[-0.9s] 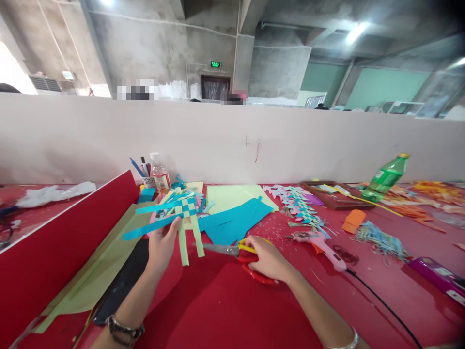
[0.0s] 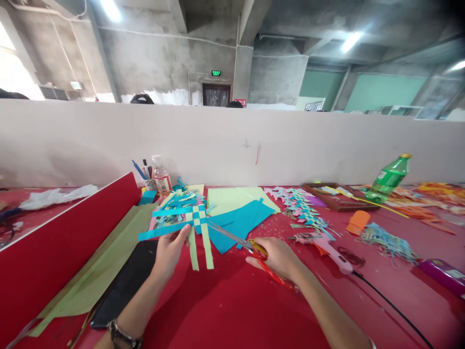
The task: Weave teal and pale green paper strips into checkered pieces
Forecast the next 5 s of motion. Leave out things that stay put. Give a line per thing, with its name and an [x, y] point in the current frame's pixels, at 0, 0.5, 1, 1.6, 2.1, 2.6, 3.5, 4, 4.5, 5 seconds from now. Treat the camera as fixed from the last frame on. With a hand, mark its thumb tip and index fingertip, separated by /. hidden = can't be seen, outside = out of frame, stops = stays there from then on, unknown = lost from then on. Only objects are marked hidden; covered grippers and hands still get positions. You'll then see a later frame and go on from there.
scissors with yellow and red handles: [251, 248] [251, 251] [251, 250] [251, 252] [252, 254] [251, 250] [244, 253] stops
right hand: [248, 258]/[256, 255] [249, 264]/[262, 262] [249, 265]/[263, 262] [250, 266]/[264, 264] [251, 268]/[265, 265] [250, 263]/[265, 262] [244, 271]/[247, 255] [243, 269]/[246, 254] [243, 271]/[248, 258] [243, 270]/[252, 263]

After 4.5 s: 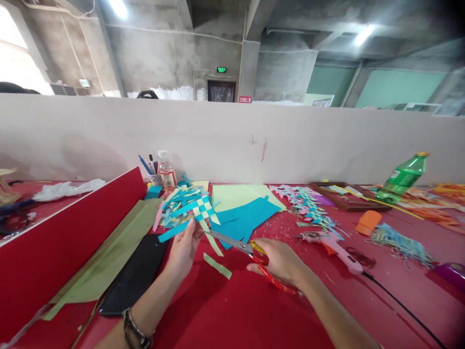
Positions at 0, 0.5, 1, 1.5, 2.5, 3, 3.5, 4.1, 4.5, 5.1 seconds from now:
teal and pale green woven paper piece: [203, 208] [204, 209] [206, 210] [205, 209] [195, 210] [197, 210] [200, 211] [235, 229] [231, 234] [211, 216]
scissors with yellow and red handles: [249, 250] [249, 250] [249, 249] [249, 250] [261, 263] [261, 263] [261, 263] [261, 263] [261, 263] [256, 256]
left hand: [194, 220]/[201, 219] [196, 220]/[201, 220] [197, 220]/[204, 220] [197, 221]/[203, 220] [186, 219]/[190, 217] [188, 219]/[191, 218] [191, 221]/[194, 216] [219, 240]/[219, 217] [225, 239]/[222, 253] [204, 226]/[207, 233]
right hand: [249, 266]/[254, 254] [249, 265]/[258, 259] [249, 265]/[259, 260] [249, 265]/[260, 263] unknown

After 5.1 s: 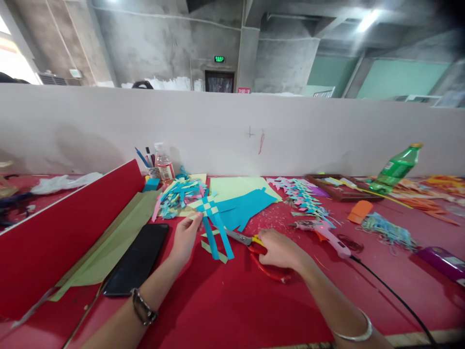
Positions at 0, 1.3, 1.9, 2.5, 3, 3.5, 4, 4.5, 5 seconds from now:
teal and pale green woven paper piece: [207, 206] [189, 196] [190, 195] [191, 200] stops
scissors with yellow and red handles: [251, 242] [244, 231] [249, 222] [245, 232] stops
left hand: [201, 215]/[204, 222] [184, 207]/[185, 207] [183, 207]/[186, 208] [186, 208]/[191, 211] [187, 208]/[192, 213] [188, 209]/[193, 212] [188, 208]/[192, 213] [185, 207]/[191, 208] [188, 207]/[197, 203]
right hand: [262, 254]/[262, 247] [243, 239]/[254, 236] [249, 233]/[254, 228] [246, 246]/[254, 241] [248, 245]/[256, 243] [249, 245]/[258, 242] [250, 243]/[260, 242] [248, 244]/[256, 241] [245, 246]/[246, 230]

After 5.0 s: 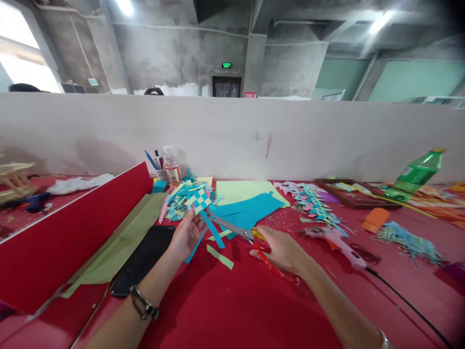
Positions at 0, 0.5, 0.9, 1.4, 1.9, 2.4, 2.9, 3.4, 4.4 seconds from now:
teal and pale green woven paper piece: [199, 201] [204, 202] [203, 203] [205, 204] [206, 205] [207, 204] [207, 204] [196, 200] [242, 231]
scissors with yellow and red handles: [251, 237] [251, 237] [251, 239] [252, 242] [252, 242] [251, 242] [251, 242] [255, 231] [265, 250]
left hand: [195, 210]/[204, 205] [198, 210]/[204, 208] [197, 211]/[203, 207] [197, 211]/[204, 208] [199, 214]/[203, 212] [199, 214]/[203, 212] [199, 213]/[202, 213] [190, 211]/[195, 212] [213, 222]/[221, 216]
right hand: [252, 251]/[253, 235] [251, 253]/[255, 242] [251, 254]/[256, 246] [251, 256]/[259, 252] [252, 256]/[261, 253] [252, 256]/[260, 254] [252, 256]/[263, 254] [256, 239]/[265, 239] [252, 231]/[246, 235]

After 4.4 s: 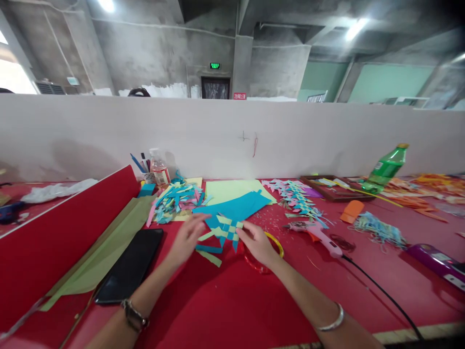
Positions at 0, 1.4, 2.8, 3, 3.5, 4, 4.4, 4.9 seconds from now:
teal and pale green woven paper piece: [228, 230] [232, 227] [232, 229] [230, 234] [231, 234] [222, 244] [212, 240] [208, 245]
left hand: [199, 222]/[208, 216] [215, 249]/[206, 240] [175, 194]/[174, 201] [173, 185]/[173, 188] unknown
right hand: [237, 229]/[232, 233] [244, 225]/[250, 234] [240, 226]/[237, 232] [237, 229]/[236, 235] [237, 229]/[237, 236] [226, 235]/[230, 242] [222, 240]/[225, 252] [220, 245]/[225, 258]

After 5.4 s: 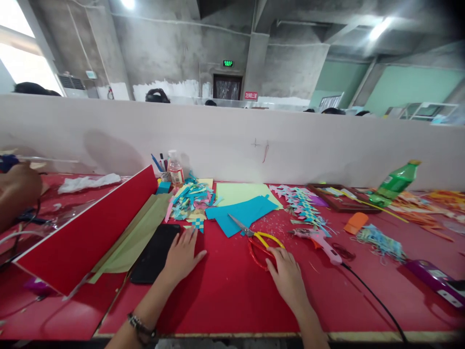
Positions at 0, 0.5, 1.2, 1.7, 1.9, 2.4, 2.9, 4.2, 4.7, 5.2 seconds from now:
scissors with yellow and red handles: [251, 234] [251, 234] [252, 234] [262, 218] [265, 217] [264, 218] [265, 218] [256, 228] [253, 202] [252, 202]
long teal paper strip: hidden hidden hidden hidden hidden hidden [239, 215] [238, 268] [222, 262] [227, 251]
left hand: [203, 250]/[198, 232] [204, 246]/[200, 233] [233, 226]/[229, 218] [249, 231]/[239, 220] [249, 229]/[242, 225] [246, 231]/[243, 228] [238, 218]/[238, 218] [192, 267]/[197, 268] [180, 248]/[188, 253] [189, 251]/[199, 250]
right hand: [271, 260]/[268, 251] [273, 259]/[269, 251] [262, 251]/[262, 242] [265, 238]/[268, 232] [268, 235]/[270, 230] [266, 235]/[267, 232] [267, 235]/[267, 231] [266, 244]/[261, 231] [258, 209]/[258, 203] [215, 226]/[217, 208]

